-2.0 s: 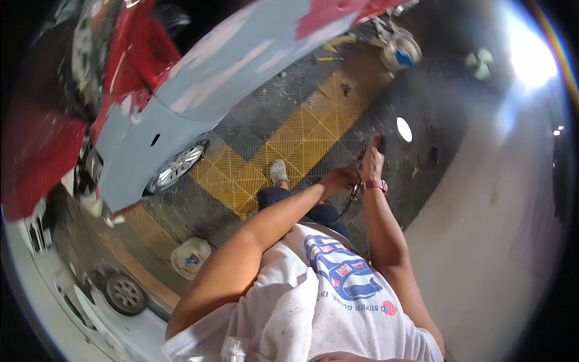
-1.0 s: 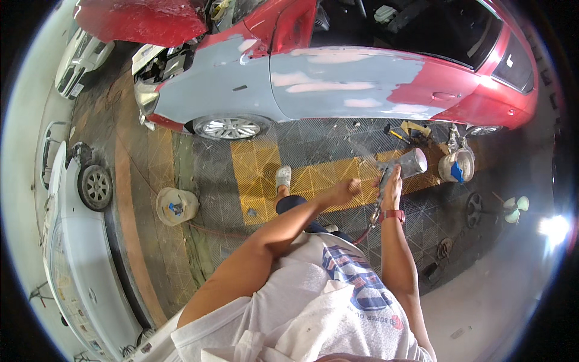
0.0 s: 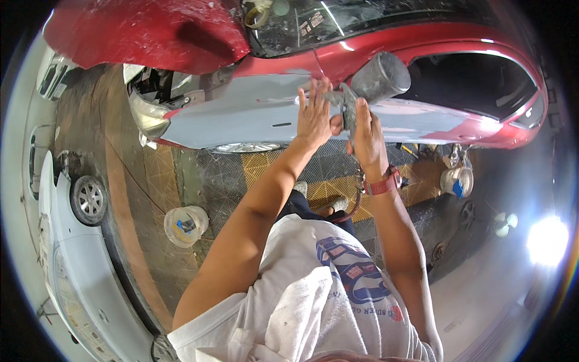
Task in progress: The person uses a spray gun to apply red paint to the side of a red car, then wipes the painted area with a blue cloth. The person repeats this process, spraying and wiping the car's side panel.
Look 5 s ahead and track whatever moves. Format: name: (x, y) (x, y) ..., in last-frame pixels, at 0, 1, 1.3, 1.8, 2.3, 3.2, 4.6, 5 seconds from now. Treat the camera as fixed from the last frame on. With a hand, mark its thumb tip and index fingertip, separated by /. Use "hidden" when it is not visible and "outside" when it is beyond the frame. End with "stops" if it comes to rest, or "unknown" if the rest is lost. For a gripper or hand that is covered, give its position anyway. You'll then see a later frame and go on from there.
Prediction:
gray metal spray gun with paint cup: (364, 91) (307, 129) (382, 143) (447, 163) (488, 155) (500, 159) (486, 179) (457, 150)
left hand: (336, 116)/(328, 83) (219, 119)/(196, 105) (304, 133)/(305, 106) (392, 126)/(410, 105) (445, 125)/(461, 111) (481, 129)/(492, 122) (463, 135)/(466, 113) (404, 124)/(406, 100)
right hand: (362, 98)/(345, 107) (308, 145)/(298, 140) (378, 156)/(361, 150) (446, 169)/(429, 165) (489, 157)/(475, 152) (501, 161)/(490, 151) (485, 185)/(473, 181) (459, 163)/(445, 153)

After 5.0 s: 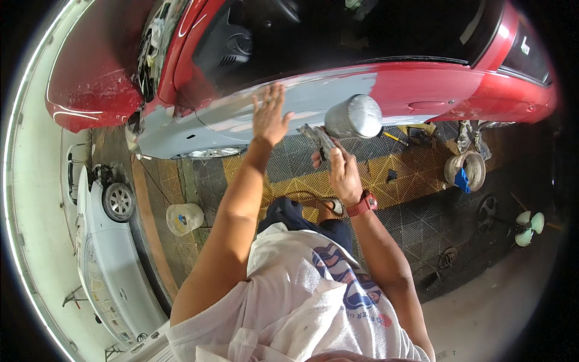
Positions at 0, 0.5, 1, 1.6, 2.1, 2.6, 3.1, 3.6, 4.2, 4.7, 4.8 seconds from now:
gray metal spray gun with paint cup: (337, 129) (244, 131) (171, 135) (140, 131) (147, 146) (164, 144) (207, 143) (291, 148) (394, 101) (446, 93) (455, 92)
left hand: (293, 111)/(283, 85) (223, 127)/(211, 107) (179, 134)/(167, 132) (166, 125)/(154, 117) (151, 140)/(143, 133) (188, 133)/(176, 122) (227, 129)/(221, 108) (270, 107)/(270, 81) (351, 93)/(347, 62) (405, 93)/(400, 55) (412, 88)/(404, 53)
right hand: (333, 146)/(322, 136) (238, 149)/(239, 136) (165, 146)/(176, 139) (134, 134)/(149, 142) (143, 153)/(155, 166) (155, 156)/(170, 149) (195, 152)/(202, 158) (272, 162)/(267, 163) (379, 109)/(367, 111) (445, 99)/(420, 104) (459, 99)/(432, 102)

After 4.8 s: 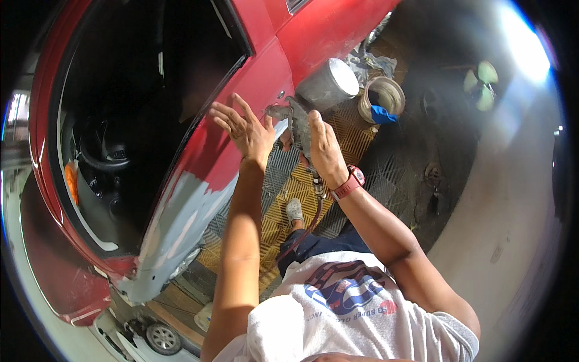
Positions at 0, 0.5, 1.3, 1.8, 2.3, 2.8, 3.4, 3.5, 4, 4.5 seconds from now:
gray metal spray gun with paint cup: (306, 101) (354, 52) (329, 104) (330, 110) (316, 128) (324, 115) (323, 99) (326, 101) (337, 110) (335, 112)
left hand: (268, 114)/(232, 94) (307, 67)/(288, 40) (290, 121)/(291, 100) (289, 106)/(286, 92) (264, 137)/(257, 126) (290, 96)/(272, 99) (278, 109)/(276, 94) (267, 116)/(261, 104) (300, 94)/(297, 72) (294, 96)/(289, 79)
right hand: (313, 110)/(290, 134) (364, 56)/(338, 75) (333, 106)/(319, 111) (338, 112)/(320, 120) (323, 133)/(307, 140) (331, 118)/(314, 125) (332, 97)/(309, 105) (334, 100)/(311, 106) (345, 109)/(322, 113) (344, 112)/(320, 117)

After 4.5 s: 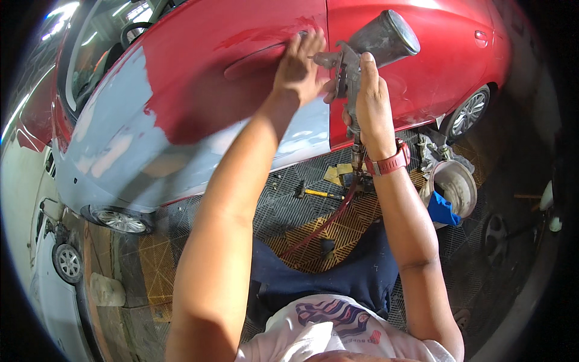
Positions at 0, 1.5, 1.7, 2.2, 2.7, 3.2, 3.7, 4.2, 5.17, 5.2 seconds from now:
gray metal spray gun with paint cup: (355, 56) (351, 66) (315, 62) (321, 67) (430, 186) (455, 196) (419, 158) (390, 138) (401, 140) (398, 139)
blue cloth: (441, 210) (441, 210) (441, 210) (441, 210) (441, 210) (444, 226) (294, 147) (231, 93) (296, 81) (299, 91)
left hand: (324, 80)/(320, 42) (322, 90)/(293, 61) (299, 91)/(286, 57) (244, 118)/(215, 95) (373, 233)/(377, 219) (408, 229)/(410, 220) (287, 136)/(283, 131) (254, 96)/(228, 78) (308, 88)/(323, 69) (307, 99)/(321, 81)
right hand: (368, 52)/(331, 70) (338, 85)/(326, 86) (290, 82)/(279, 97) (308, 85)/(291, 99) (431, 208)/(406, 201) (472, 220)/(432, 202) (445, 168)/(403, 149) (415, 147)/(365, 133) (423, 149)/(376, 149) (419, 147)/(372, 147)

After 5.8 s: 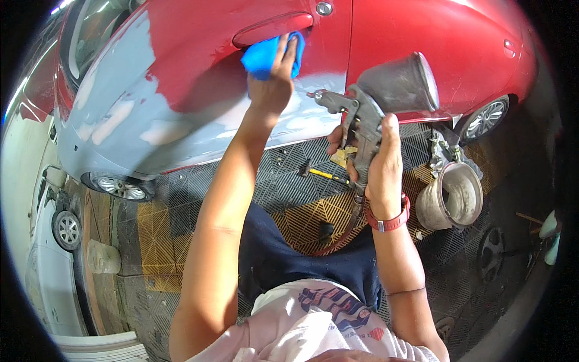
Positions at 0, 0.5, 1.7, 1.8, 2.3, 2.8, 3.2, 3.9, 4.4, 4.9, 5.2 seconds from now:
gray metal spray gun with paint cup: (371, 105) (360, 41) (416, 69) (419, 73) (445, 95) (445, 98) (438, 92) (416, 82) (400, 85) (402, 72) (407, 73)
blue cloth: (272, 56) (189, 58) (302, 17) (303, 25) outside outside (268, 1) (277, 21) (221, 30) (262, 19) (243, 15)
left hand: (275, 68)/(288, 41) (202, 65)/(218, 41) (316, 28)/(338, 10) (312, 38)/(333, 25) (309, 1)/outside (318, 8)/(320, 7) (309, 18)/(307, 16) (322, 31)/(323, 32) (236, 19)/(234, 8) (266, 23)/(261, 18) (296, 15)/(293, 11)
right hand: (391, 112)/(339, 117) (371, 35)/(330, 49) (426, 71)/(374, 72) (427, 77)/(379, 78) (443, 98)/(394, 98) (443, 101)/(396, 97) (434, 95)/(384, 96) (423, 86)/(375, 86) (407, 89)/(363, 93) (412, 78)/(364, 80) (416, 80)/(367, 79)

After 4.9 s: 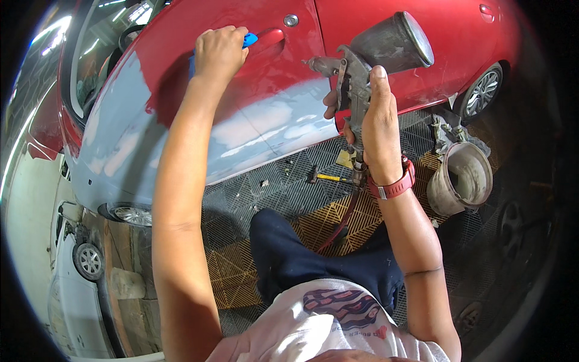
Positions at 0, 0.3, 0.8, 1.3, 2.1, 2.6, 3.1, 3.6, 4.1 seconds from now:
gray metal spray gun with paint cup: (362, 65) (365, 65) (349, 67) (366, 77) (386, 94) (294, 31) (332, 120) (406, 187) (410, 202)
blue cloth: (237, 42) (220, 41) (253, 35) (211, 77) (301, 57) (231, 108) (219, 131) (285, 211) (313, 201)
left hand: (243, 44)/(238, 40) (269, 31)/(266, 28) (246, 41)/(245, 35) (216, 71)/(206, 75) (281, 48)/(283, 45) (207, 89)/(208, 84) (210, 111)/(208, 103) (271, 196)/(287, 198) (303, 194)/(301, 181)
right hand: (380, 67)/(337, 80) (383, 69)/(339, 79) (376, 67)/(332, 77) (390, 79)/(343, 86) (410, 88)/(363, 96) (309, 18)/(286, 51) (350, 50)/(322, 72) (403, 183)/(397, 190) (389, 197)/(385, 202)

